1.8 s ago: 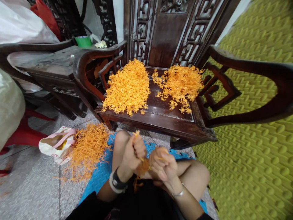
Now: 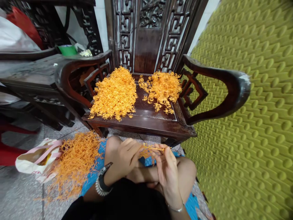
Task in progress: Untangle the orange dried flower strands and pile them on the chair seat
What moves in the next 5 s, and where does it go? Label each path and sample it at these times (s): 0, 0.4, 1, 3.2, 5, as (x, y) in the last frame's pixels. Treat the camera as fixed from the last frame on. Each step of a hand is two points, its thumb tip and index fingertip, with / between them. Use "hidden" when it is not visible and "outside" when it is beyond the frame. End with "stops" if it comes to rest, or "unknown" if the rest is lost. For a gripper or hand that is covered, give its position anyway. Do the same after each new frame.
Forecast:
orange flower strand: (149, 151) (144, 151) (136, 150) (149, 162) (173, 148)
right hand: (167, 145)/(161, 146) (211, 149)/(204, 149) (142, 134)/(138, 141) (188, 140)/(178, 134) (185, 152)/(189, 157)

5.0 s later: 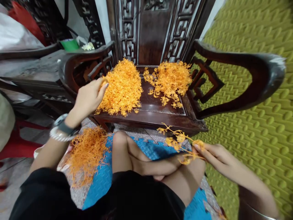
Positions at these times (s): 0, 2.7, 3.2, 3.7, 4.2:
orange flower strand: (183, 144) hidden (176, 131) (165, 156) (192, 152)
left hand: (108, 85)/(107, 84) (113, 124)/(103, 132) (129, 69)/(120, 64) (162, 157)/(156, 170) (107, 88)/(102, 99)

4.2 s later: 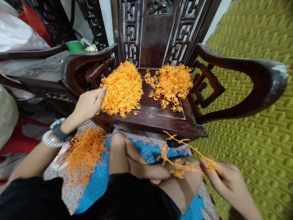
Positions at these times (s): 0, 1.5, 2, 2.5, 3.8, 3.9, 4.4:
orange flower strand: (188, 158) (168, 195) (204, 149) (176, 119) (149, 136) (149, 137) (141, 143)
left hand: (105, 90)/(101, 100) (139, 198)/(121, 211) (107, 99)/(103, 106) (118, 75)/(119, 75) unknown
right hand: (203, 163)/(204, 174) (181, 206)/outside (213, 157)/(215, 173) (181, 114)/(181, 127) (149, 143)/(145, 144) (149, 144)/(145, 144) (148, 148)/(144, 155)

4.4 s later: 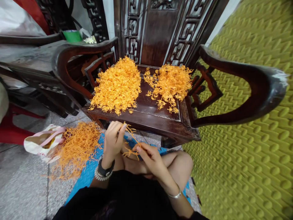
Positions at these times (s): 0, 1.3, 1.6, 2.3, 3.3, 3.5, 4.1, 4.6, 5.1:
orange flower strand: (133, 142) (177, 131) (171, 133) (179, 141) (161, 133) (131, 131) hidden hidden hidden
tangled bundle of orange flower strands: (171, 84) (171, 84) (171, 84) (171, 84) (171, 84) (171, 84) (171, 84) (171, 84) (172, 95)
left hand: (120, 124)/(120, 133) (159, 135)/(158, 132) (155, 136)/(156, 141) (112, 117)/(110, 116) (135, 126)/(139, 106) (113, 146)/(117, 146) unknown
right hand: (139, 147)/(135, 154) (165, 132)/(165, 134) (176, 133)/(177, 136) (186, 139)/(188, 143) (163, 138)/(162, 138) (142, 139)/(140, 138) (174, 108)/(171, 108) (162, 109)/(165, 114) (169, 137)/(172, 147)

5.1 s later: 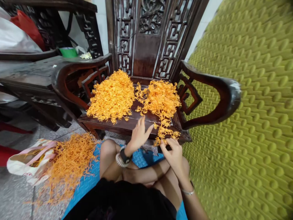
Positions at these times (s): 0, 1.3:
tangled bundle of orange flower strands: (161, 102) (206, 56)
left hand: (152, 125)/(146, 116) (197, 21)/(195, 25)
right hand: (162, 140)/(166, 150) (177, 84)/(181, 79)

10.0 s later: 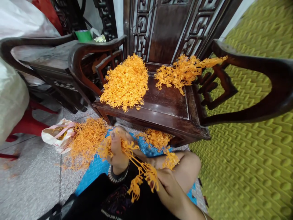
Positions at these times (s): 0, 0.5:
orange flower strand: (135, 164) (128, 180)
left hand: (120, 127)/(125, 141) (96, 146)/(115, 169)
right hand: (146, 177)/(153, 188) (147, 203)/(159, 207)

